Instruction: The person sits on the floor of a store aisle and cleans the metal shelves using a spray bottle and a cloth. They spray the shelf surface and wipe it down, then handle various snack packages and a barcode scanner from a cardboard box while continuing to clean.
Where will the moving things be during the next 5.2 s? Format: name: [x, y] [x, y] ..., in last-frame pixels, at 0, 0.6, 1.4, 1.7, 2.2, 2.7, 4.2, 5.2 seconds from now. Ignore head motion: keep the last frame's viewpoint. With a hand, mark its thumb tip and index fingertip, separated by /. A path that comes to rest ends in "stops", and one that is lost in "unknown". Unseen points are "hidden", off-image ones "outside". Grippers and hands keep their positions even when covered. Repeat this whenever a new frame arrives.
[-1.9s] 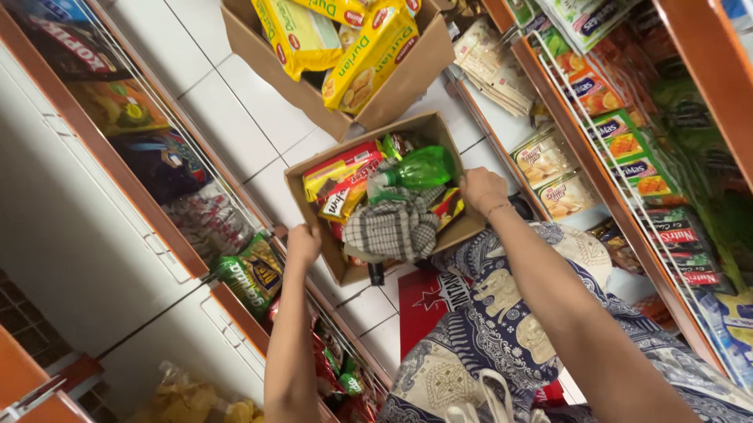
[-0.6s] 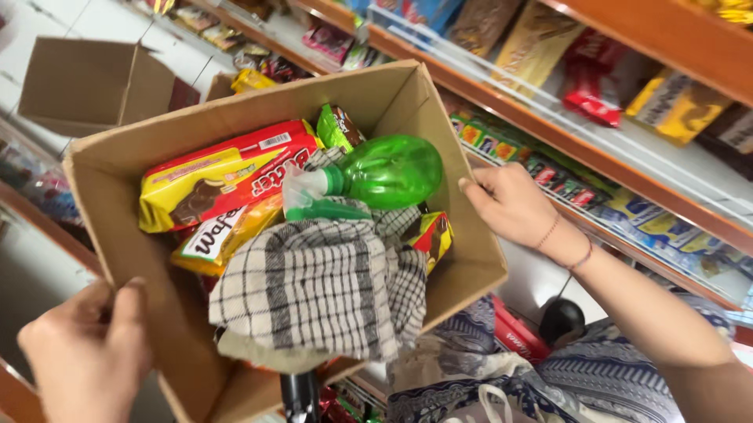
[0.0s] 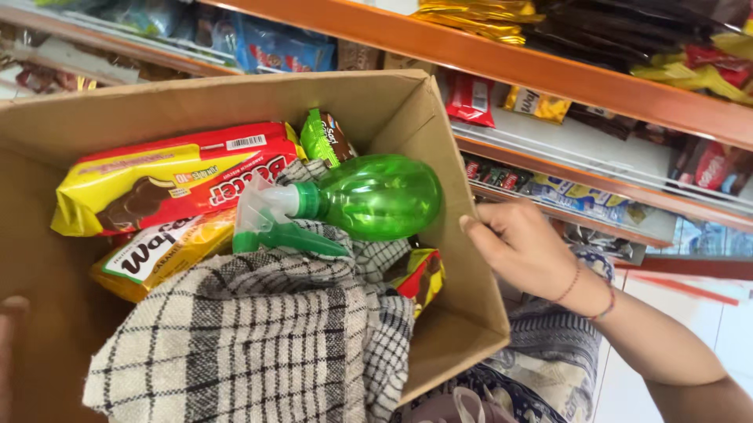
cardboard box of assorted snacks and cleaning supplies: [247, 253] [359, 244] [499, 255] [498, 253] [522, 286] [481, 257] [490, 249] [555, 221]
green spray bottle: [359, 200] [359, 200] [359, 200] [359, 200] [359, 200] [359, 200] [662, 270] [338, 73]
left hand: [94, 278]/[89, 300] [195, 223]/[180, 233] [382, 206]/[364, 219] [375, 215]/[355, 232] [410, 238]/[399, 247] [383, 229]/[373, 238] [563, 265]/[576, 252] [372, 29]/[339, 9]
right hand: [468, 222]/[490, 245] [563, 266]/[586, 293] [638, 295]/[640, 314] [643, 297]/[648, 316] [627, 366]/[631, 383] [591, 299]/[599, 317] [581, 306]/[628, 289] [350, 189]/[372, 106]

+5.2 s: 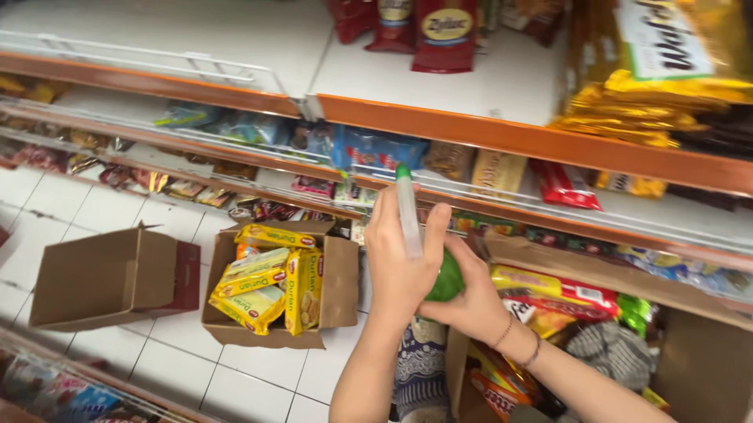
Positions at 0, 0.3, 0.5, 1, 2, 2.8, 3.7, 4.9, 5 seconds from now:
cardboard box of assorted snacks and cleaning supplies: [600, 341] [600, 341] [600, 341] [600, 341] [600, 341] [600, 341] [600, 341] [609, 327] [606, 331]
green spray bottle: [433, 258] [411, 238] [436, 244] [592, 292] outside outside outside [519, 213] [510, 215]
left hand: [444, 204]/[416, 185] [411, 179]/[392, 175] [447, 183]/[423, 184] [689, 249]/[621, 212] outside outside outside [581, 253]/[580, 229] [572, 257]/[573, 232]
right hand: [417, 304]/[432, 233] [399, 281]/[411, 216] [419, 289]/[431, 227] [545, 333]/[568, 283] outside outside outside [688, 279]/[702, 255] [662, 267]/[675, 244]

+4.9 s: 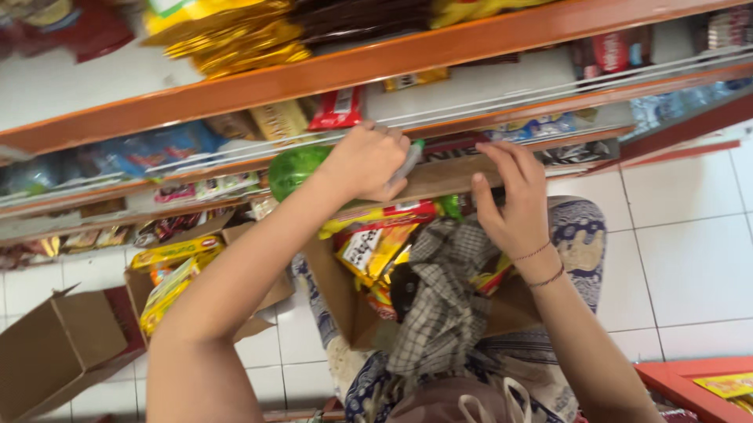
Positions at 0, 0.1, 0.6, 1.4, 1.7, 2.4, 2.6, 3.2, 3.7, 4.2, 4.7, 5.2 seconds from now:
cardboard box of assorted snacks and cleaning supplies: [429, 253] [429, 257] [428, 258] [441, 251] [446, 250] [436, 236] stops
green spray bottle: [315, 172] [310, 177] [271, 199] [236, 259] [198, 277] [371, 309] [379, 312] [371, 303] stops
black-and-white checkered cloth: [441, 300] [441, 300] [441, 300] [441, 300] [441, 300] [441, 300] [441, 300] [517, 240] [501, 242] [499, 274] stops
olive-green cloth: hidden hidden [375, 352] [375, 352] [375, 352] [375, 352] [375, 352] [375, 352] [468, 313] [499, 310] [499, 279] [527, 243]
left hand: [400, 180]/[390, 156] [392, 189]/[384, 163] [341, 198]/[336, 181] [217, 218]/[205, 215] [163, 256]/[149, 244] [382, 272]/[363, 257] [390, 273]/[369, 260] [396, 288]/[334, 246] [455, 341]/[455, 328] [465, 324]/[457, 306] [457, 290]/[493, 241] [486, 246]/[529, 220]
right hand: [479, 178]/[483, 148] [453, 175]/[455, 147] [392, 179]/[386, 157] [320, 226]/[306, 210] [355, 243]/[343, 227] [467, 294]/[469, 262] [447, 385]/[438, 306] [549, 277]/[535, 250] [517, 287]/[506, 253] [513, 307]/[508, 284] [515, 318]/[512, 302] [529, 314]/[507, 308]

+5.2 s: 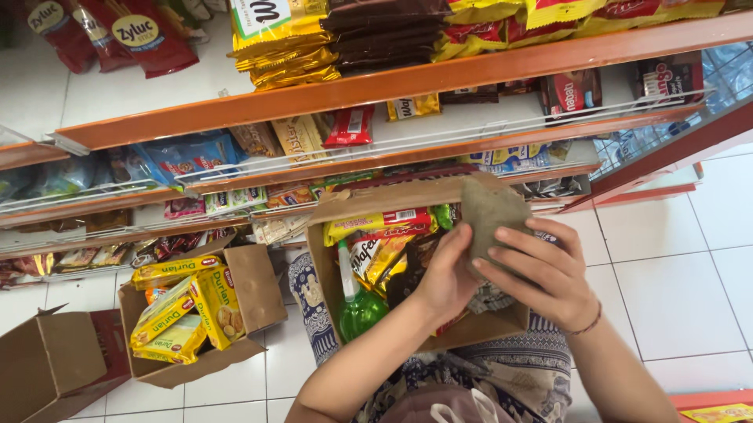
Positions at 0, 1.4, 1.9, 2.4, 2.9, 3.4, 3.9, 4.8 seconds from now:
olive-green cloth: [492, 220] [535, 102] [682, 94] outside [641, 111] [736, 94] [505, 119] [513, 97]
left hand: [462, 226]/[497, 211] [542, 81]/[576, 46] [702, 72]/outside outside [713, 82]/outside [745, 86]/outside [551, 76]/[590, 41] [569, 67]/[609, 17]
right hand: [495, 274]/[477, 265] [620, 110]/[628, 77] outside outside outside outside [638, 62]/[674, 9] [634, 79]/[653, 41]

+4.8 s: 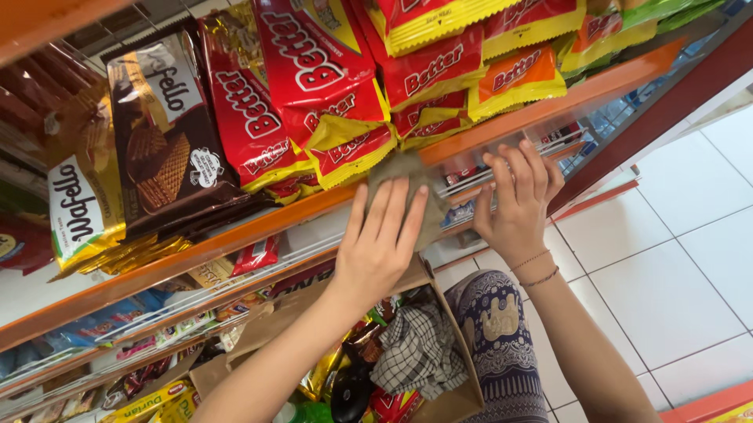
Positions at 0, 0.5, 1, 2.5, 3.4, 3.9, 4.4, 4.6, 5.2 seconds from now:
olive-green cloth: [408, 197] [498, 176] [663, 126] [244, 287] [34, 376] [115, 347] [100, 348] [106, 344] [354, 241]
left hand: [412, 226]/[423, 185] [482, 192]/[486, 147] [653, 147]/[661, 98] [239, 297]/[225, 266] [93, 372]/outside [142, 352]/[65, 356] [143, 345]/[60, 358] [163, 333]/[71, 345] [350, 261]/[352, 225]
right hand: [492, 185]/[489, 158] [520, 185]/[529, 142] [654, 208]/[686, 168] [311, 289]/[282, 274] [204, 342]/[158, 314] [203, 338]/[154, 312] [211, 351]/[155, 333] [245, 346]/[197, 319] [384, 290]/[366, 257]

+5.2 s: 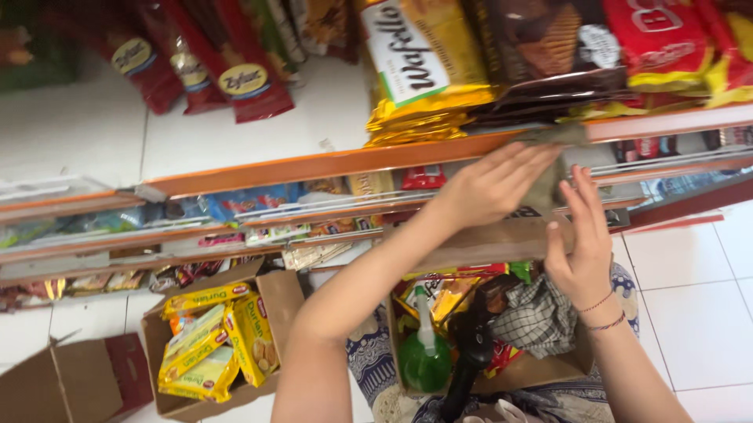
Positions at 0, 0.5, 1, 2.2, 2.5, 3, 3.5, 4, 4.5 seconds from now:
olive-green cloth: [544, 165] [461, 171] [588, 150] [646, 173] [663, 179] outside [619, 189] [674, 191] [540, 195]
left hand: [527, 184]/[551, 147] [442, 198]/[458, 156] [563, 163]/[602, 125] [614, 196]/[645, 181] [612, 194]/[653, 178] [710, 197]/[739, 182] [578, 208]/[599, 193] [623, 209]/[632, 197] [508, 213]/[511, 201]
right hand: [556, 220]/[565, 180] [628, 209]/[655, 170] [647, 211]/[682, 176] [688, 257]/[729, 235] [699, 256]/[739, 232] [718, 246]/[751, 223] [693, 242]/[716, 218] [691, 235]/[712, 211] [623, 211]/[632, 168]

